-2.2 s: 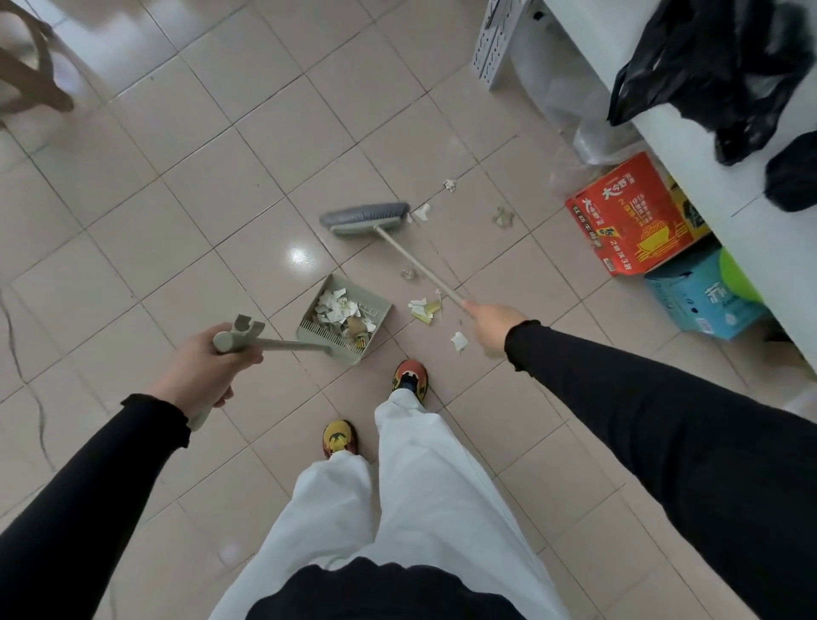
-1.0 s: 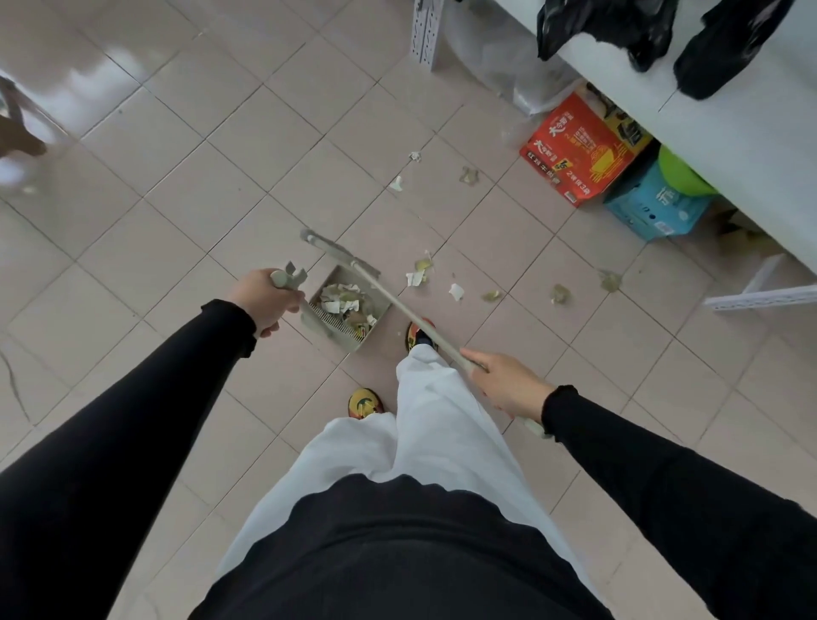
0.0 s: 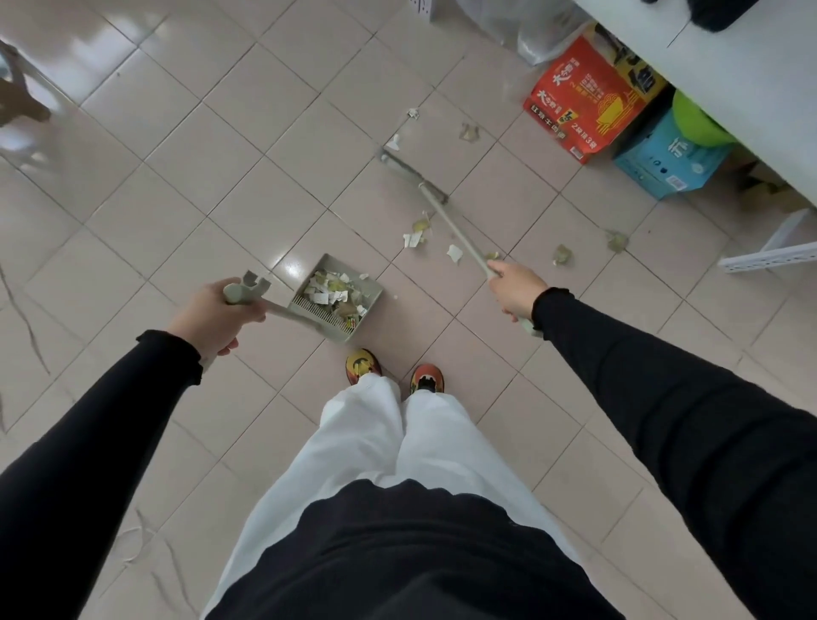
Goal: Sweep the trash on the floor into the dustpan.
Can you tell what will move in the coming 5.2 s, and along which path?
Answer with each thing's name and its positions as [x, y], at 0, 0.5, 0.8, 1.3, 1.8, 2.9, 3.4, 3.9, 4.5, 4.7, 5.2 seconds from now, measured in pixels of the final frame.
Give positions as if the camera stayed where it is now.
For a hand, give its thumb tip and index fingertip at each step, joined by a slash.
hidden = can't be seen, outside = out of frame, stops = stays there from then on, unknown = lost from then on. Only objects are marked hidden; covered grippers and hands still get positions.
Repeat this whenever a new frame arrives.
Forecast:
gray-green broom: [453, 228] [438, 305] [411, 380] [392, 413] [416, 390] [448, 408] [580, 293] [558, 319] [558, 309] [552, 266] [539, 118]
long-handled dustpan: [333, 299] [367, 357] [352, 379] [344, 399] [334, 427] [370, 406] [461, 321] [487, 294] [495, 283] [490, 262] [464, 165]
left hand: [257, 309]/[264, 302] [304, 363]/[308, 360] [299, 387]/[302, 384] [291, 399]/[297, 390] [278, 422]/[283, 409] [303, 407]/[308, 398] [410, 313]/[414, 301] [457, 256]/[452, 249] [449, 263]/[451, 254] [436, 246]/[435, 240] [407, 161]/[407, 159]
right hand: [498, 280]/[487, 262] [484, 359]/[468, 347] [488, 448]/[466, 422] [464, 480]/[440, 454] [455, 462]/[445, 440] [504, 498]/[496, 464] [605, 354]/[590, 332] [627, 371]/[598, 352] [630, 372]/[601, 348] [618, 329]/[596, 305] [581, 174]/[567, 163]

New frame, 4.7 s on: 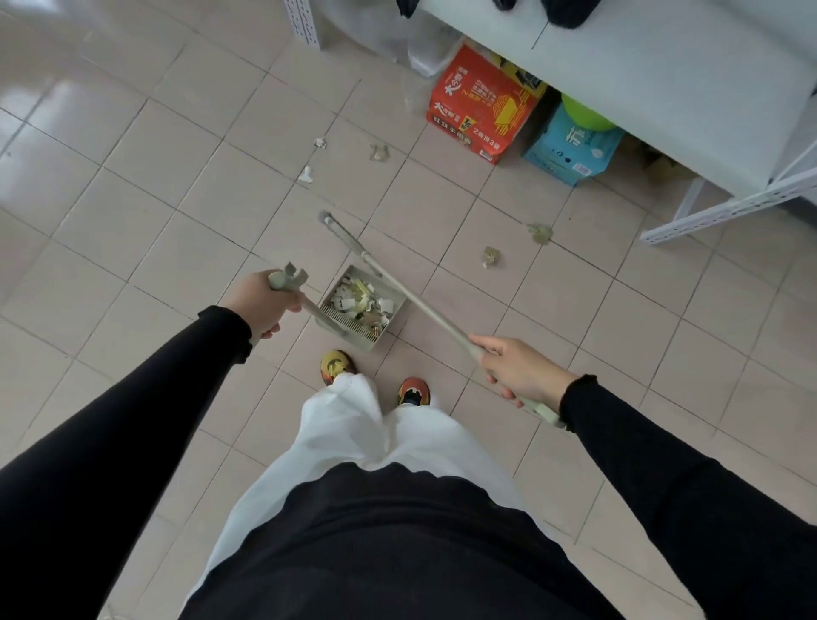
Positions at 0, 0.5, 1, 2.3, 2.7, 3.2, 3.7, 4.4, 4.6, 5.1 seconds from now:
gray-green broom: [417, 302] [379, 159] [348, 71] [413, 166] [400, 217] [461, 297] [614, 306] [626, 365] [653, 315] [635, 289]
long-handled dustpan: [359, 307] [311, 218] [319, 164] [343, 190] [331, 224] [366, 277] [485, 325] [537, 343] [541, 338] [548, 329]
left hand: [296, 304]/[297, 297] [247, 227]/[251, 223] [255, 168]/[258, 167] [285, 192]/[290, 187] [284, 217]/[286, 214] [311, 275]/[317, 266] [428, 312]/[435, 300] [495, 332]/[497, 321] [497, 332]/[498, 326] [502, 329]/[504, 325]
right hand: [484, 355]/[469, 331] [427, 208]/[419, 196] [393, 105]/[387, 111] [463, 185]/[452, 186] [464, 258]/[444, 247] [509, 379]/[499, 351] [634, 374]/[626, 351] [697, 441]/[669, 416] [683, 374]/[661, 353] [637, 345]/[628, 345]

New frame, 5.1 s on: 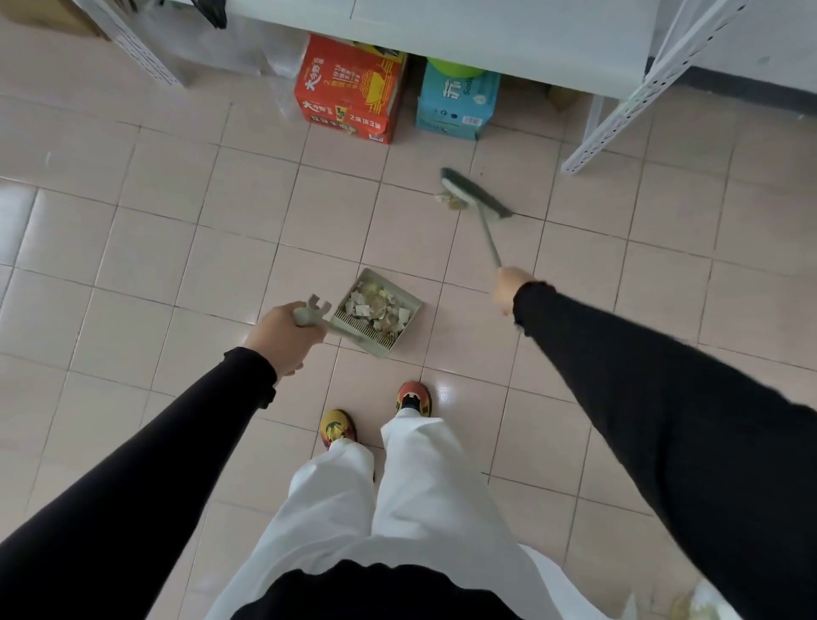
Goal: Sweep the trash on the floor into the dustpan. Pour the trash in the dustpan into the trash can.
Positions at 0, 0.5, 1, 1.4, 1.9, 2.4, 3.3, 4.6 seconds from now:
gray-green broom: [489, 238] [451, 358] [437, 391] [433, 399] [457, 418] [539, 472] outside outside
long-handled dustpan: [375, 313] [365, 328] [361, 356] [363, 365] [353, 395] [400, 431] outside outside
left hand: [319, 329]/[324, 324] [311, 338]/[319, 330] [304, 349]/[310, 345] [323, 350]/[317, 347] [330, 358]/[326, 371] [395, 371]/[387, 401] outside outside
right hand: [505, 296]/[504, 298] [519, 434]/[499, 401] [521, 476]/[495, 440] [477, 461]/[460, 434] [496, 522]/[489, 481] [555, 565]/[543, 524] outside outside

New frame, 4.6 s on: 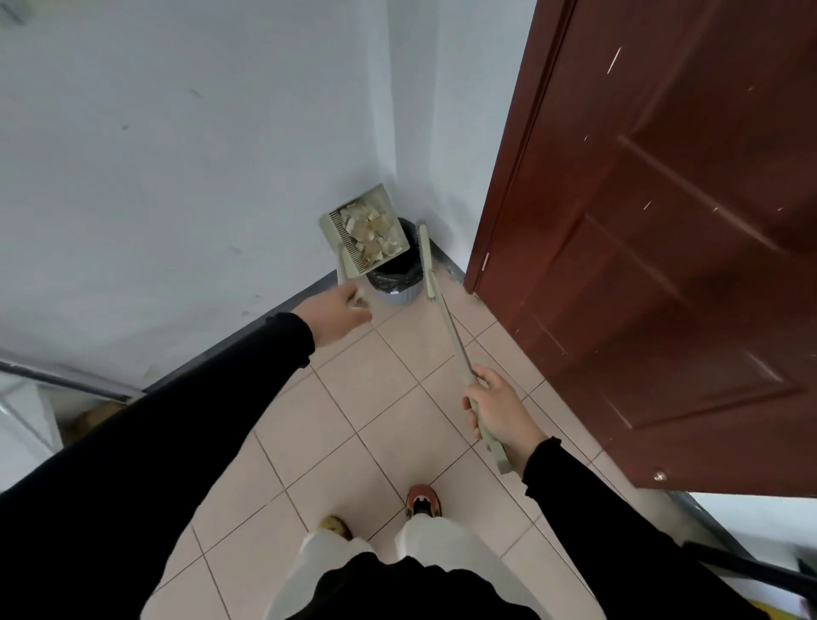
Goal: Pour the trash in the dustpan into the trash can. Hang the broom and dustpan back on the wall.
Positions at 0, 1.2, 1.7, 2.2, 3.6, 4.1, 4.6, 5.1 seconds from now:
gray-green broom: [451, 330] [428, 292] [396, 252] [234, 233] [118, 89] [73, 116] [88, 126] [97, 131]
long-handled dustpan: [363, 234] [364, 214] [310, 209] [274, 348] [178, 213] [161, 210] [152, 220] [153, 211]
left hand: [367, 312]/[360, 308] [337, 341]/[343, 329] [290, 275]/[282, 245] [188, 243]/[194, 229] [33, 13]/outside [70, 100]/[59, 85] [91, 117]/[84, 106] [101, 122]/[92, 109]
right hand: [470, 389]/[465, 366] [447, 341]/[437, 327] [380, 239]/[372, 265] [141, 130]/[174, 140] [76, 98]/[88, 105] [85, 150]/[76, 133] [99, 162]/[97, 147] [108, 164]/[110, 153]

